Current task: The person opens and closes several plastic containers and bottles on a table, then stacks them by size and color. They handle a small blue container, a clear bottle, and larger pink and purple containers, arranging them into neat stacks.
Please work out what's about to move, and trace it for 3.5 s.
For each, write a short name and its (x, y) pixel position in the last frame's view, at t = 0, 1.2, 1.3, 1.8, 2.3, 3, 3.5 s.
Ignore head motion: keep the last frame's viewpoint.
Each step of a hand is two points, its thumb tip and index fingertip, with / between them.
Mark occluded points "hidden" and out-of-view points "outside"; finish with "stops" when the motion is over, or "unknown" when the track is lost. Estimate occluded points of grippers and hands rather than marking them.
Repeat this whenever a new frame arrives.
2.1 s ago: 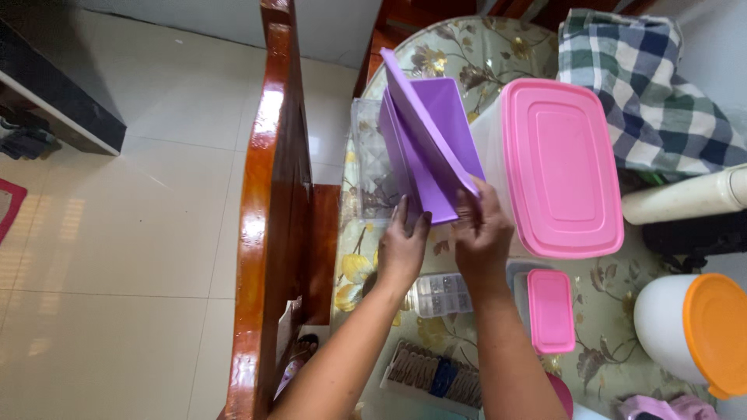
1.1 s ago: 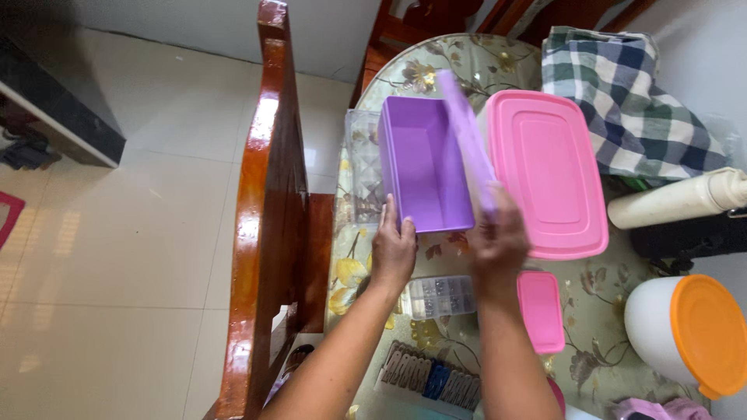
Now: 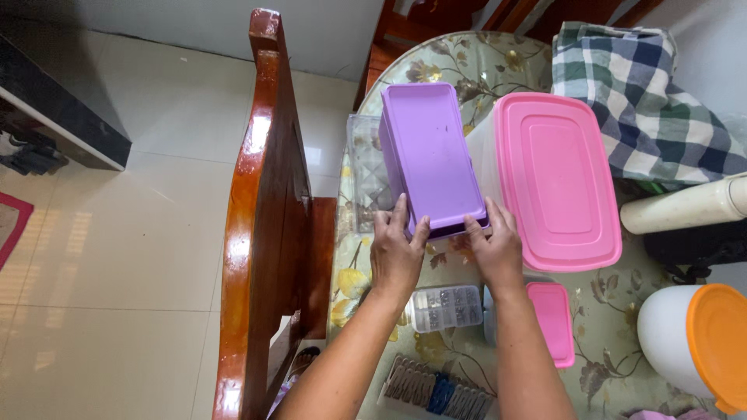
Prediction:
purple rectangular container: (427, 167) (432, 170) (434, 171) (436, 167) (453, 159) (549, 189) (549, 189)
purple rectangular lid: (434, 156) (440, 165) (442, 167) (443, 164) (456, 153) (577, 186) (577, 186)
clear Ferrero Rocher box: (369, 171) (369, 171) (369, 171) (369, 171) (369, 171) (369, 171) (393, 172)
left hand: (425, 222)/(398, 195) (422, 227)/(399, 202) (421, 228)/(400, 204) (416, 218)/(398, 206) (424, 235)/(413, 216) (474, 229)/(457, 192) (353, 212)/(325, 197)
right hand: (467, 214)/(489, 197) (480, 225)/(489, 209) (481, 224)/(489, 209) (479, 229)/(481, 217) (506, 239)/(509, 219) (654, 280)/(662, 260) (442, 229)/(462, 217)

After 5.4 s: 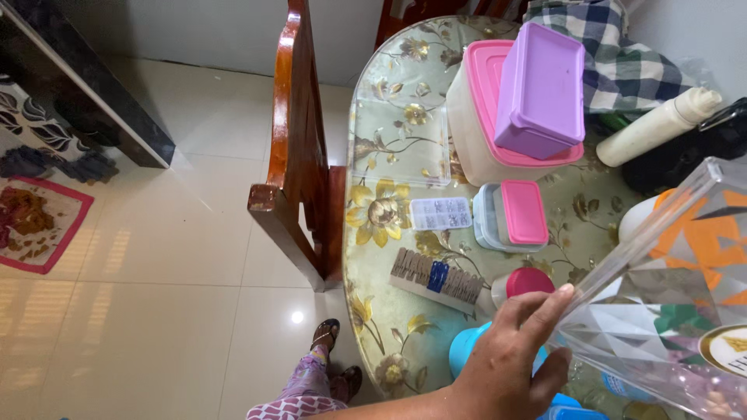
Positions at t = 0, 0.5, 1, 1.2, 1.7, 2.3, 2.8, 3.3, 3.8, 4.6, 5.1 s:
clear Ferrero Rocher box: (683, 309) (582, 213) (428, 145) (413, 157) (465, 113) (411, 82) (400, 140) (408, 160) (411, 154) (405, 149) (456, 47)
left hand: (566, 358)/(563, 291) (460, 319)/(438, 251) (89, 180)/(91, 144) (73, 118)/(88, 93) (223, 27)/(237, 23) (368, 50)/(388, 48) (377, 99)/(392, 100) (391, 128)/(398, 128) (394, 120)/(408, 119) (377, 113)/(403, 111) (429, 26)/(449, 31)

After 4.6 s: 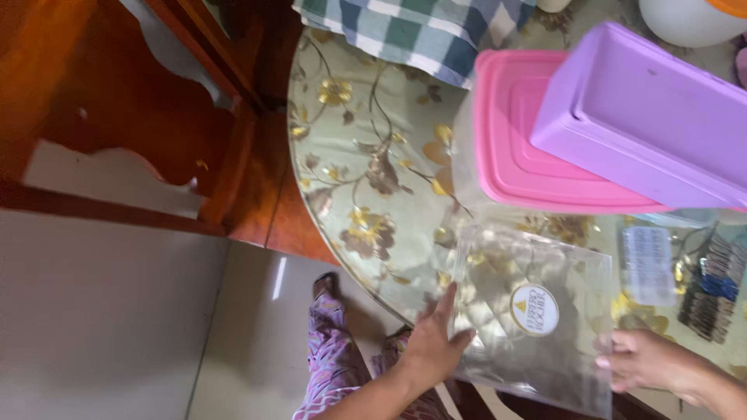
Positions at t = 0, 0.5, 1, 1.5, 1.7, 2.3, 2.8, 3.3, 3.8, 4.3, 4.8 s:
purple rectangular container: (642, 128) (642, 128) (642, 128) (642, 128) (642, 128) (642, 128) (642, 128) (642, 128) (640, 116) (629, 136) (627, 125)
purple rectangular lid: (668, 114) (668, 114) (668, 114) (668, 114) (668, 114) (668, 114) (668, 114) (668, 114) (663, 63) (652, 93) (653, 68)
clear Ferrero Rocher box: (532, 313) (362, 158) (346, 72) (342, 64) (347, 66) (352, 76) (393, 37) stops
large translucent container: (543, 149) (543, 149) (543, 149) (543, 149) (543, 149) (543, 149) (543, 149) (541, 134) (572, 119) (565, 119) (578, 93)
large pink lid: (572, 131) (572, 131) (572, 131) (572, 131) (572, 131) (572, 131) (572, 131) (552, 135) (581, 120) (574, 112) (588, 78)
left hand: (470, 336)/(447, 283) (328, 208)/(322, 170) (328, 126)/(318, 99) (324, 123)/(315, 102) (327, 125)/(317, 104) (318, 119)/(311, 107) (407, 83)/(408, 46) (474, 116)/(477, 98) (490, 154)/(489, 119) (489, 154)/(483, 127) (548, 131)/(547, 102)
right hand: (593, 354)/(596, 346) (462, 243)/(470, 244) (433, 149)/(444, 141) (434, 144)/(445, 135) (437, 143)/(447, 134) (438, 148)/(446, 146) (563, 190)/(603, 204) (586, 204)/(613, 184) (654, 157)/(651, 160) (688, 185)/(686, 187) (660, 174)/(678, 170)

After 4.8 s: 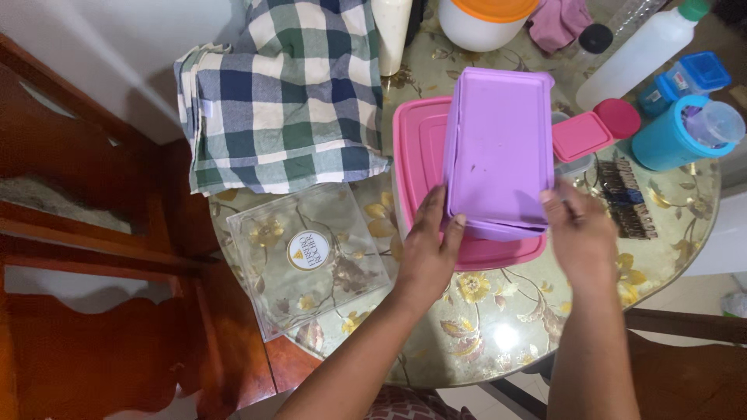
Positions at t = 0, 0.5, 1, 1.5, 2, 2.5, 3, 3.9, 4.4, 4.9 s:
purple rectangular container: (497, 161) (492, 166) (498, 171) (494, 167) (471, 191) (466, 189) (470, 192) (396, 203) (410, 190) (521, 78)
purple rectangular lid: (502, 147) (498, 156) (503, 161) (498, 162) (475, 185) (470, 184) (474, 188) (398, 196) (414, 183) (523, 66)
left hand: (457, 219)/(436, 189) (460, 215)/(441, 191) (456, 217)/(445, 185) (451, 224)/(435, 184) (439, 186)/(418, 156) (436, 196)/(411, 160) (442, 196)/(414, 154) (281, 167)/(313, 160) (263, 200)/(290, 172) (358, 274)/(344, 259)
right hand: (551, 197)/(557, 182) (542, 206)/(550, 189) (543, 220)/(551, 198) (538, 231)/(548, 213) (508, 110)/(505, 103) (501, 109)/(495, 110) (535, 108)/(507, 113) (500, 257)/(501, 181) (522, 205)/(507, 180) (593, 49)/(578, 60)

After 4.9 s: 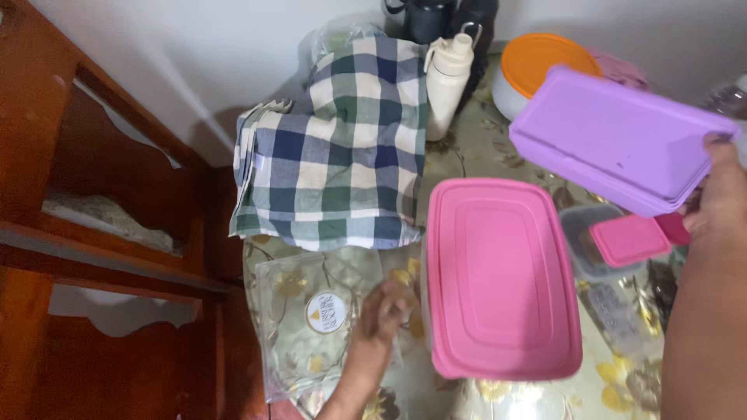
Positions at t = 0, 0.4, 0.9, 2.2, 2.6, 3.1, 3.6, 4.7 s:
purple rectangular container: (619, 147) (523, 149) (494, 135) (523, 156) stops
purple rectangular lid: (624, 135) (526, 135) (496, 124) (528, 146) stops
large translucent container: (496, 282) (483, 277) (484, 265) (508, 264) (508, 256) (503, 264) (510, 273) (478, 302)
large pink lid: (503, 278) (487, 273) (488, 260) (527, 259) (737, 296) (593, 254) (526, 271) (481, 296)
left hand: (398, 303)/(386, 281) (432, 330)/(400, 291) (426, 313)/(405, 282) (463, 294)/(453, 261) (455, 307)/(441, 261) (462, 332)/(441, 280) (459, 316)/(449, 280) (430, 337)/(419, 295)
right hand: (712, 134)/(690, 140) (591, 120)/(584, 127) (557, 112)/(550, 115) (466, 331)/(492, 292) outside (577, 350)/(593, 333) (449, 340)/(468, 305) (553, 357)/(560, 336)

